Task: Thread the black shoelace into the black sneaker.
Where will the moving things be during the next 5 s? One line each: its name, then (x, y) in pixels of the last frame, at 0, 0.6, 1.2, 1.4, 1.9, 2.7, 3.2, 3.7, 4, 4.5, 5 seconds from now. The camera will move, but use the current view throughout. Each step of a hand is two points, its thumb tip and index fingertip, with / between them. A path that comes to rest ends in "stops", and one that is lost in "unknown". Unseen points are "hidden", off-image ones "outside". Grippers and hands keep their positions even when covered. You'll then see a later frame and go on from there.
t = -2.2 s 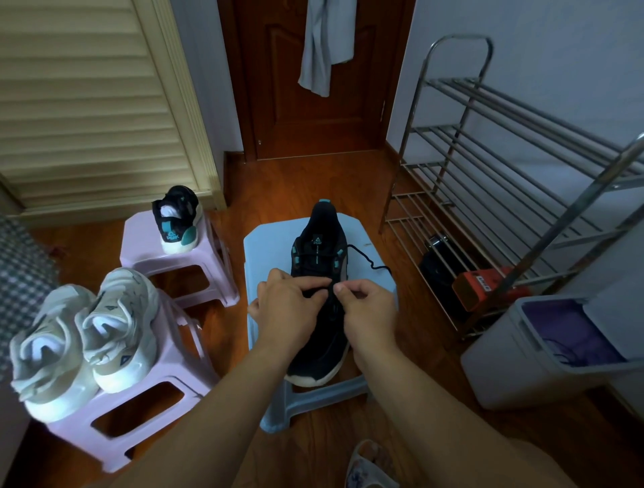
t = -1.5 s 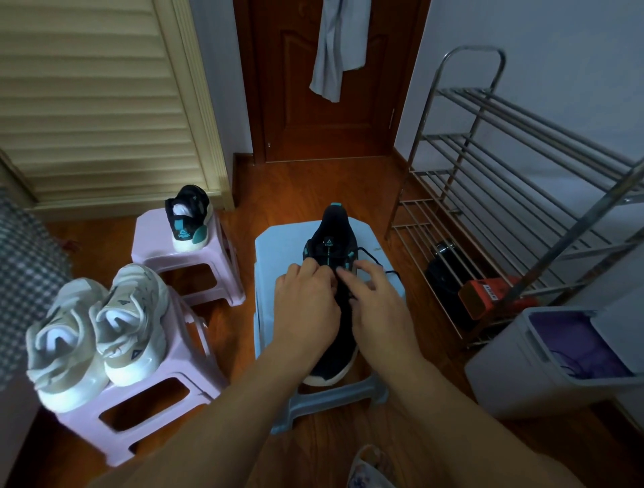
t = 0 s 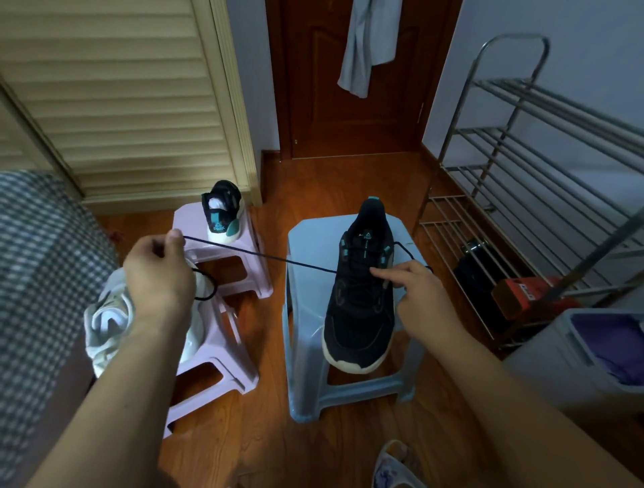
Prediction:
black shoelace: (302, 265) (365, 267) (366, 278) (368, 275) (366, 272) (359, 272) (360, 271) (359, 271) (359, 271) (354, 266) (297, 277)
left hand: (170, 231)/(180, 246) (361, 253)/(367, 226) (349, 282)/(351, 275) (351, 272)/(356, 262) (353, 272)/(355, 267) (349, 273)/(346, 271) (353, 271)/(351, 268) (350, 272)/(348, 271) (351, 266)/(349, 267) (335, 257)/(337, 263) (131, 253)/(148, 249)
right hand: (408, 296)/(372, 265) (363, 275)/(345, 286) (379, 278)/(380, 282) (389, 273)/(386, 276) (379, 270)/(379, 275) (373, 270)/(368, 270) (374, 267)/(365, 269) (369, 271)/(365, 273) (371, 276)/(363, 270) (373, 275)/(369, 268) (373, 284)/(367, 273)

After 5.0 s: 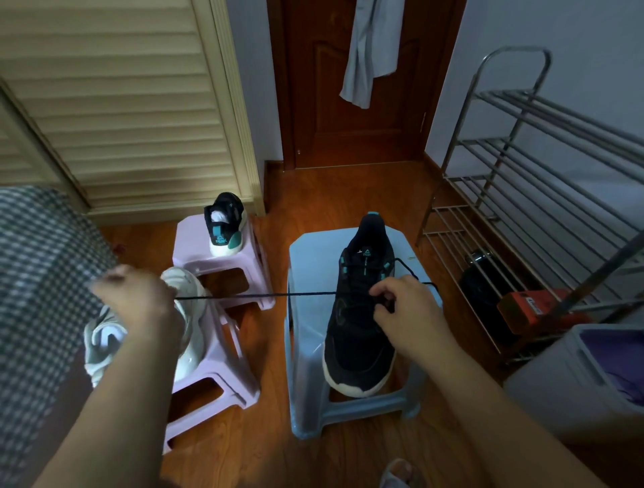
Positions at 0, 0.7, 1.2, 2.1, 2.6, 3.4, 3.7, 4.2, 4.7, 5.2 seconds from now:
black sneaker with teal accents: (360, 310) (360, 309) (360, 310) (354, 304) (358, 302) (369, 302) (369, 303) (366, 303) (370, 300) (363, 305)
black shoelace: (297, 294) (311, 277) (309, 321) (349, 275) (356, 274) (355, 278) (348, 295) (347, 296) (367, 283) (393, 271)
left hand: (130, 272)/(147, 268) (250, 257)/(245, 270) (270, 284)/(283, 267) (338, 271)/(338, 279) (343, 272)/(349, 276) (351, 268)/(346, 287) (356, 279)/(349, 295) (356, 282)/(358, 294) (369, 284)/(367, 253) (369, 306)/(362, 257)
right hand: (375, 302)/(368, 290) (396, 323)/(375, 286) (389, 293)/(377, 276) (364, 286)/(359, 277) (369, 277)/(365, 274) (364, 283)/(358, 275) (365, 282)/(361, 274) (363, 283)/(354, 269) (373, 275)/(371, 276) (490, 261)/(478, 252)

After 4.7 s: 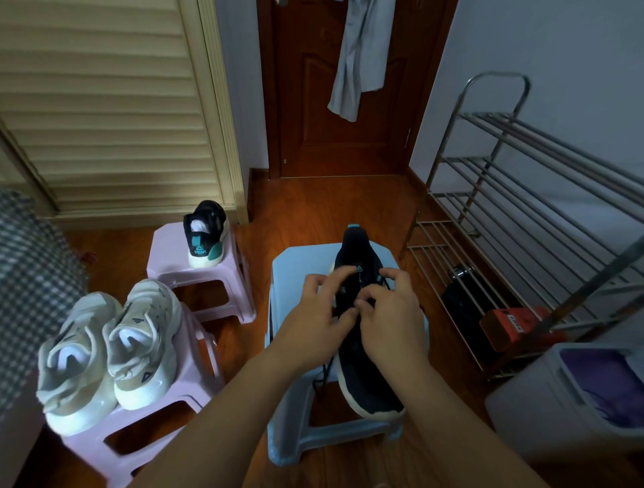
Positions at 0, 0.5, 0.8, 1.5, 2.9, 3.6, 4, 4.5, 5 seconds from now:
black shoelace: (354, 304) (381, 291) (361, 307) (389, 315) (419, 329) (379, 319) (380, 334) (410, 310) (428, 361)
left hand: (357, 306)/(355, 272) (356, 329)/(350, 276) (354, 330)/(341, 273) (350, 311)/(343, 274) (340, 319)/(339, 283) (343, 318)/(338, 276) (350, 326)/(366, 288) (371, 334)/(369, 332) (409, 379)/(395, 394)
right hand: (361, 296)/(358, 296) (479, 283)/(467, 273) (347, 314)/(370, 322) (439, 320)/(454, 339) (571, 362)/(567, 356) (397, 310)/(387, 335) (389, 374)/(382, 364) (512, 286)/(506, 277) (495, 279)/(486, 265)

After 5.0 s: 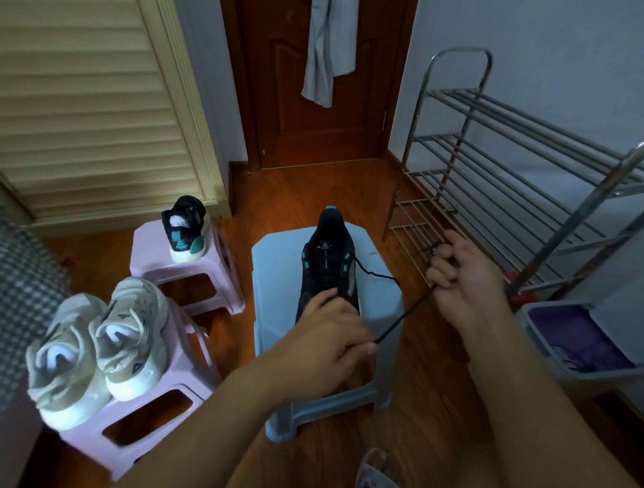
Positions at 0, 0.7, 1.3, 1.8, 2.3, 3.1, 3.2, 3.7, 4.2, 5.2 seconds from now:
black sneaker with teal accents: (328, 287) (332, 302) (330, 301) (331, 301) (332, 302) (338, 299) (339, 298) (333, 298) stops
black shoelace: (394, 324) (349, 281) (341, 275) (347, 275) (345, 274) (343, 265) (346, 266) (353, 275) (264, 250) (302, 277)
left hand: (374, 339)/(364, 355) (332, 274)/(334, 256) (330, 280)/(332, 258) (330, 280)/(338, 255) (331, 279)/(340, 256) (328, 279)/(341, 265) (331, 281)/(343, 268) (347, 253)/(355, 257) (101, 226)/(115, 225) (198, 271)/(209, 273)
right hand: (454, 244)/(446, 232) (363, 277)/(347, 282) (352, 271)/(349, 277) (355, 277)/(345, 286) (350, 273)/(339, 278) (349, 257)/(350, 263) (352, 258)/(350, 265) (333, 215)/(325, 210) (366, 267)/(334, 241) (411, 230)/(405, 231)

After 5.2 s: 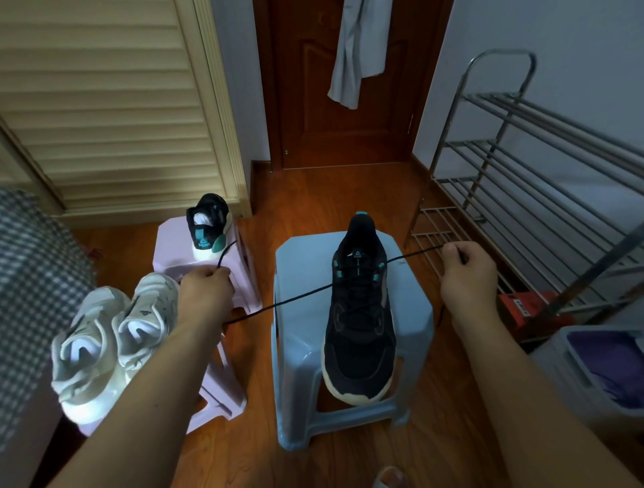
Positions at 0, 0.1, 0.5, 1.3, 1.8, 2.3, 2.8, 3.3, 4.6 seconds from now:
black sneaker with teal accents: (359, 312) (359, 312) (359, 312) (359, 312) (359, 312) (356, 312) (355, 311) (356, 311) (346, 313)
black shoelace: (330, 286) (330, 289) (324, 285) (335, 282) (306, 276) (314, 319) (339, 281) (341, 277) (337, 262)
left hand: (223, 274)/(235, 277) (247, 284)/(250, 288) (311, 276)/(319, 291) (339, 284)/(328, 261) (158, 264)/(163, 252) (306, 271)/(319, 272) (332, 274)/(335, 280) (337, 269)/(336, 276) (328, 254)/(332, 251)
right hand: (450, 243)/(442, 243) (437, 253)/(436, 247) (330, 266)/(324, 282) (339, 258)/(334, 260) (393, 232)/(384, 235) (353, 255)/(340, 240) (351, 254)/(338, 243) (351, 255)/(338, 244) (346, 264)/(336, 244)

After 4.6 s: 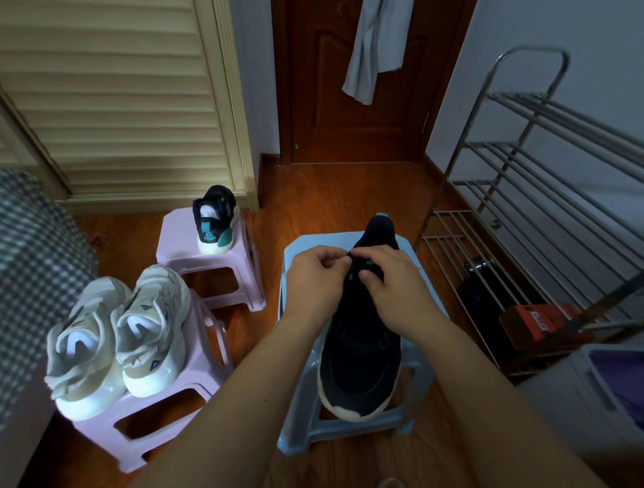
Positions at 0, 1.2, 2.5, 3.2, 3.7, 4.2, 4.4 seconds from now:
black sneaker with teal accents: (361, 322) (374, 336) stops
black shoelace: (352, 266) (367, 290) (377, 272) (383, 262) (380, 278) (375, 248) (380, 262)
left hand: (344, 257)/(348, 254) (302, 311)/(303, 308) (384, 244)/(394, 256) (369, 240)/(382, 247) (330, 243)/(350, 242) (387, 252)/(398, 264) (389, 248)/(388, 277)
right hand: (362, 268)/(352, 246) (420, 346)/(418, 311) (423, 243)/(410, 238) (422, 205)/(402, 205) (453, 262)/(443, 257) (366, 214)/(374, 250) (383, 230)/(384, 264)

